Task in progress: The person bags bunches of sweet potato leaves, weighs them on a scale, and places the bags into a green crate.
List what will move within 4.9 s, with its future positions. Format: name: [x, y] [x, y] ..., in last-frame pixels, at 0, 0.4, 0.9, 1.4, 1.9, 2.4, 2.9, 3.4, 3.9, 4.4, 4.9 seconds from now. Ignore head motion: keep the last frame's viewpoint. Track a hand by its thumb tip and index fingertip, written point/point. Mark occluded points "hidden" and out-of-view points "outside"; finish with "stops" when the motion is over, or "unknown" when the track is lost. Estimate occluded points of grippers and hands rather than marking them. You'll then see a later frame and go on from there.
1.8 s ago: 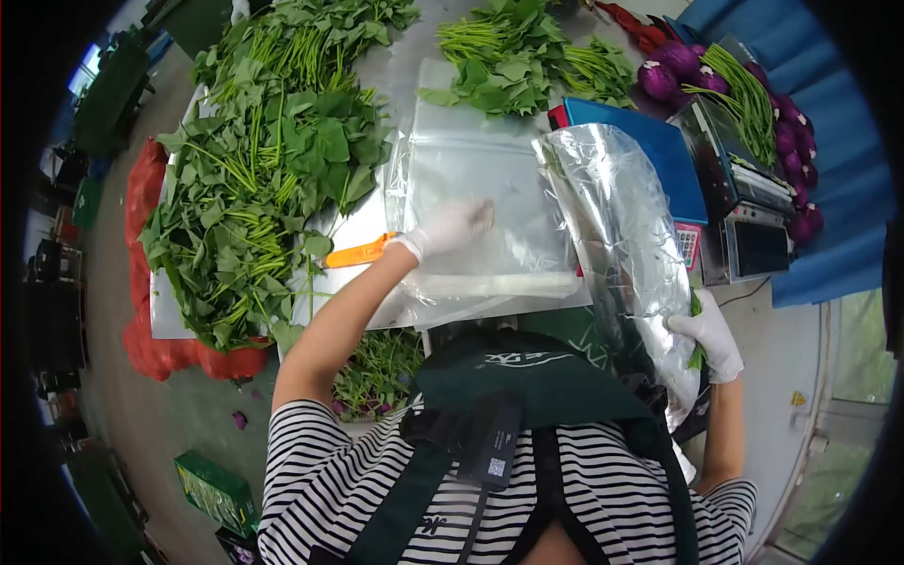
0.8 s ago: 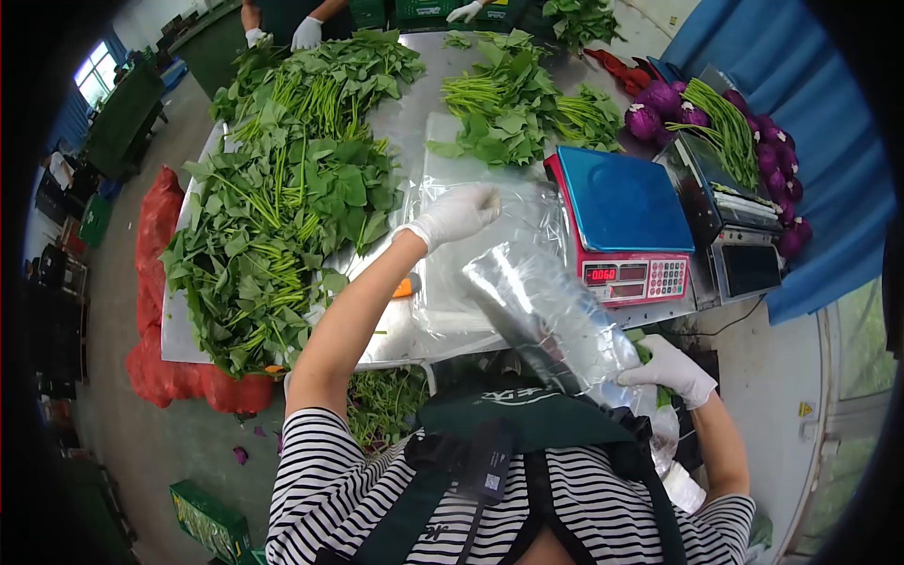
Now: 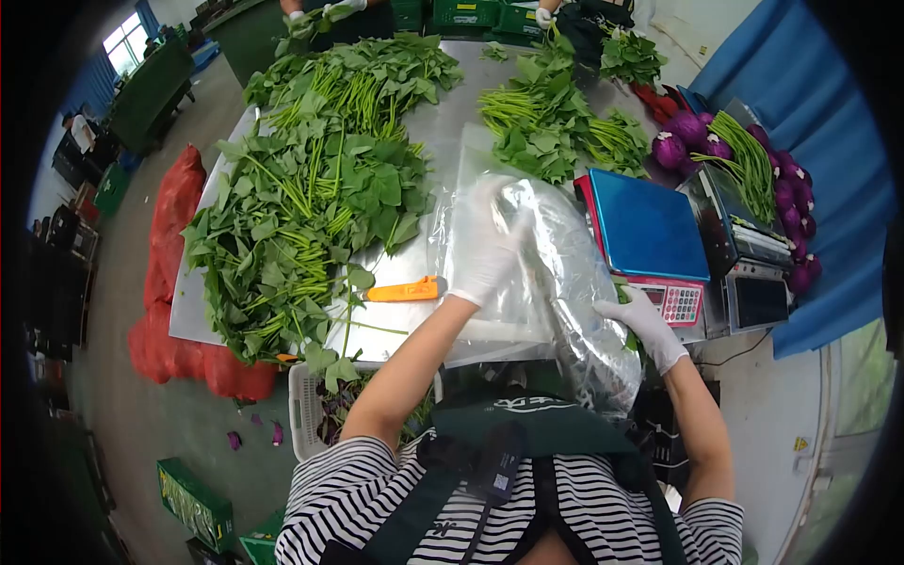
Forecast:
flexible black and silver sheet: [582, 294] [583, 265] [580, 264] [591, 283] [654, 213] [546, 222] [496, 242] [473, 241] [509, 237] [492, 218] [511, 212]
clear plastic bag: [501, 240] [517, 234] [541, 225] [531, 251] [613, 152] [513, 218] [484, 238] [471, 235] [494, 244] [493, 205] [501, 201]
bunch of sweet potato leaves: [626, 314] [639, 286] [643, 301] [650, 311] [714, 300] hidden hidden hidden hidden hidden hidden
left hand: [531, 219]/[513, 192] [539, 202]/[523, 190] [539, 223]/[545, 220] [528, 267]/[545, 272] [500, 210]/[500, 219] [514, 240]/[535, 237] [466, 289]/[476, 285] [464, 280]/[481, 271] [600, 293]/[579, 237] [673, 292]/[665, 287] [442, 244]/[443, 224]
right hand: [596, 306]/[595, 296] [607, 280]/[608, 270] [610, 302]/[608, 286] [621, 309]/[618, 295] [690, 269]/[688, 243] [568, 263]/[573, 251] [534, 263]/[538, 239] [504, 255]/[511, 232] [544, 257]/[544, 232] [533, 241]/[537, 215] [545, 216]/[537, 198]

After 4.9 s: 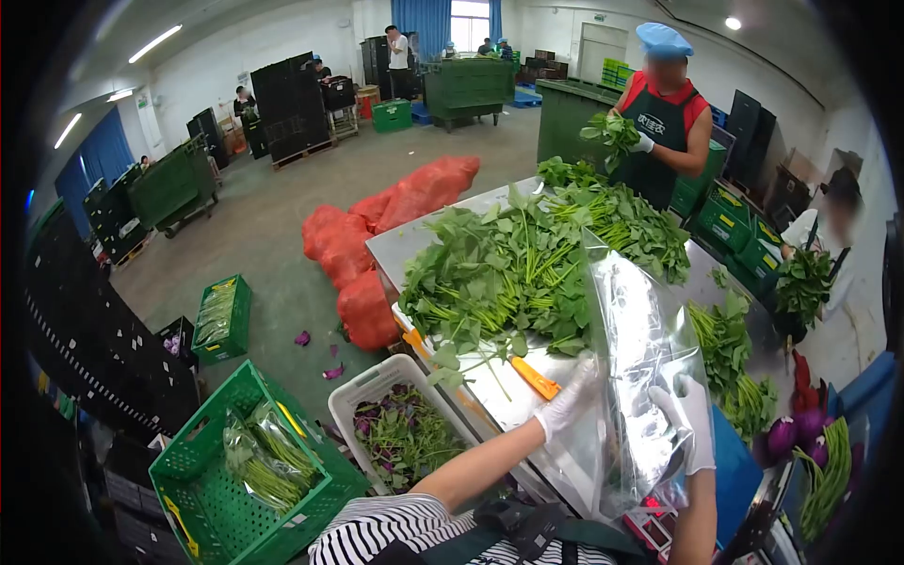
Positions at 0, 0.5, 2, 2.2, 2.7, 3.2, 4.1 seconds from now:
flexible black and silver sheet: [640, 374] [663, 419] [752, 225] [787, 210] [728, 464] [720, 470] [720, 470]
clear plastic bag: [640, 367] [667, 418] [676, 298] [663, 305] [618, 268] [673, 267] [682, 294]
bunch of sweet potato leaves: hidden [655, 399] [655, 314] [645, 316] [614, 279] [655, 298] [664, 330]
left hand: [588, 363]/[597, 358] [626, 399]/[660, 411] [617, 330]/[600, 260] [626, 317]/[626, 301] [592, 264]/[590, 269] [631, 248]/[627, 251] [622, 255]/[633, 245]
right hand: [656, 391]/[661, 380] [673, 367]/[677, 364] [833, 125]/[827, 114] unknown

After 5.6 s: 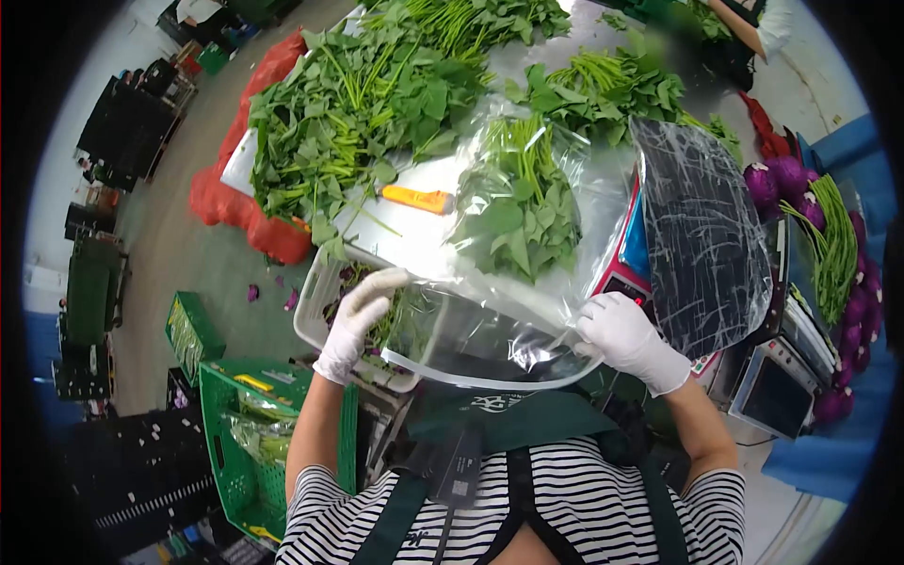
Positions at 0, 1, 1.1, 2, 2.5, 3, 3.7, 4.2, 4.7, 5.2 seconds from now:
clear plastic bag: [516, 247] [465, 279] [469, 280] [505, 269] [516, 211] [521, 207] [512, 201] [525, 198] stops
bunch of sweet potato leaves: [520, 198] [460, 235] [464, 235] [513, 208] [507, 197] [514, 203] [515, 199] stops
left hand: [390, 302]/[404, 283] [414, 348]/[414, 358] [414, 348]/[415, 357] [435, 313]/[463, 283] [417, 259]/[435, 262] [427, 211]/[439, 226] [422, 220]/[432, 226] [508, 212]/[507, 169] [509, 213]/[503, 169] [502, 208]/[494, 171]
right hand: [581, 347]/[585, 329] [405, 377]/[406, 367] [407, 371]/[408, 366] [585, 373]/[604, 343] [578, 298]/[576, 294] [586, 260]/[583, 265] [576, 220]/[566, 237] [575, 229]/[571, 239] [524, 201]/[539, 179] [544, 201]/[580, 175]

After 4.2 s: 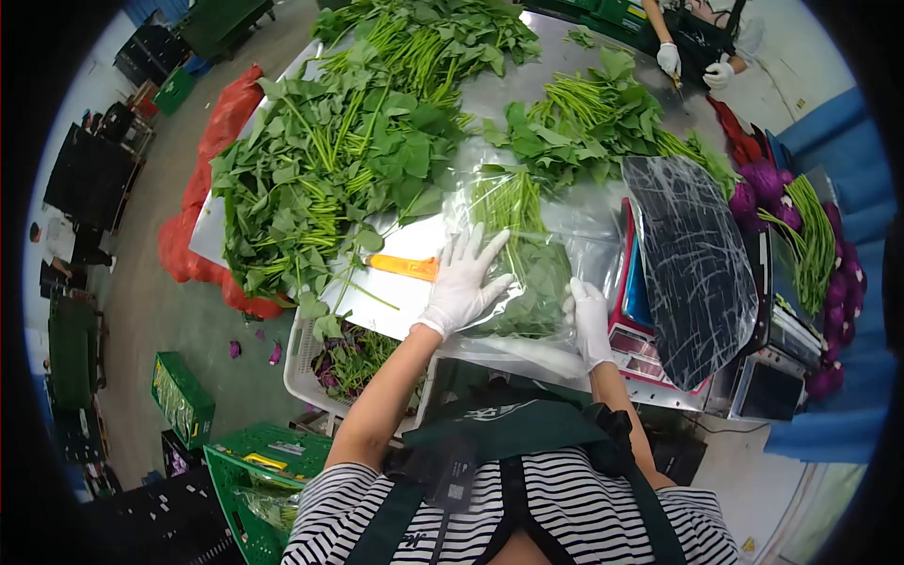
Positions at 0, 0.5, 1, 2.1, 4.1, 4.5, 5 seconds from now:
flexible black and silver sheet: [692, 266] [692, 266] [692, 266] hidden hidden [680, 278] [683, 282]
clear plastic bag: [523, 257] [516, 255] [520, 259] [237, 484] hidden hidden hidden
bunch of sweet potato leaves: [520, 257] [513, 255] [517, 259] [239, 485] hidden hidden hidden
left hand: [510, 278]/[504, 232] [510, 279]/[499, 232] [502, 273]/[489, 233] [265, 510]/[239, 487] unknown
right hand: [573, 281]/[568, 289] [523, 263]/[534, 235] [544, 262]/[577, 230] [225, 461]/[216, 462] unknown

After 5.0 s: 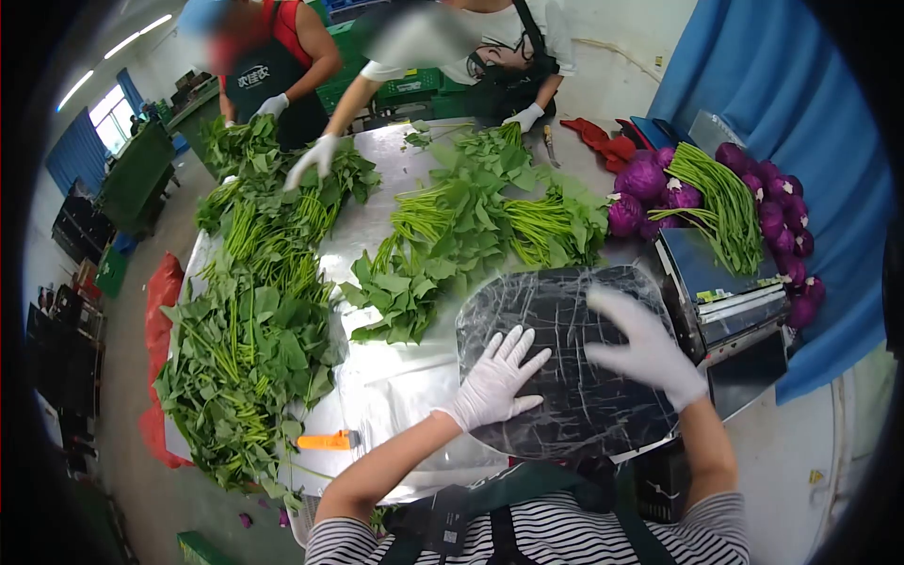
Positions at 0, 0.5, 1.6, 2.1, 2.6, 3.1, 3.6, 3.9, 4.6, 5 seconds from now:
bunch of sweet potato leaves: [557, 230] [552, 224] [558, 232] [569, 221] [607, 155] [419, 285] [361, 386] [368, 386] [377, 370] [377, 375]
right hand: [589, 359]/[593, 302] [525, 244]/[528, 188] [525, 248]/[534, 204] [546, 217]/[553, 193] [608, 134]/[604, 111] [403, 307]/[390, 225] [345, 374]/[326, 311] [353, 360]/[339, 309] [338, 330]/[331, 276] [347, 344]/[335, 295]

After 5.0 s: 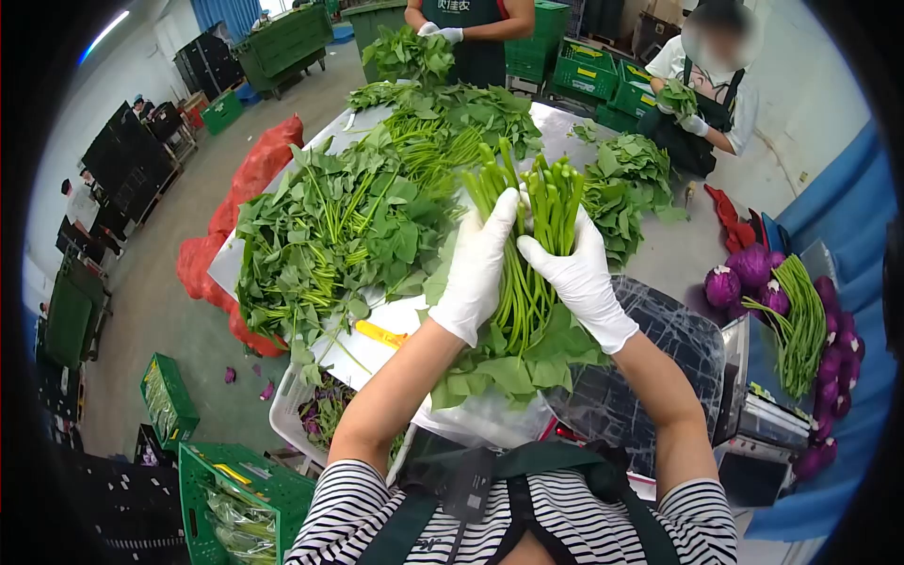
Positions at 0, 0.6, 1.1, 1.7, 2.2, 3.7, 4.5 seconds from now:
bunch of sweet potato leaves: [523, 282] [530, 277] hidden hidden hidden [663, 366] [667, 368]
left hand: [509, 192]/[521, 186] [541, 205]/[536, 185] [604, 240]/[574, 170] [649, 350]/[618, 185] [640, 315]/[613, 181] [575, 387]/[588, 362] [564, 321]/[565, 306]
right hand: [522, 241]/[532, 199] [533, 221]/[545, 187] unknown

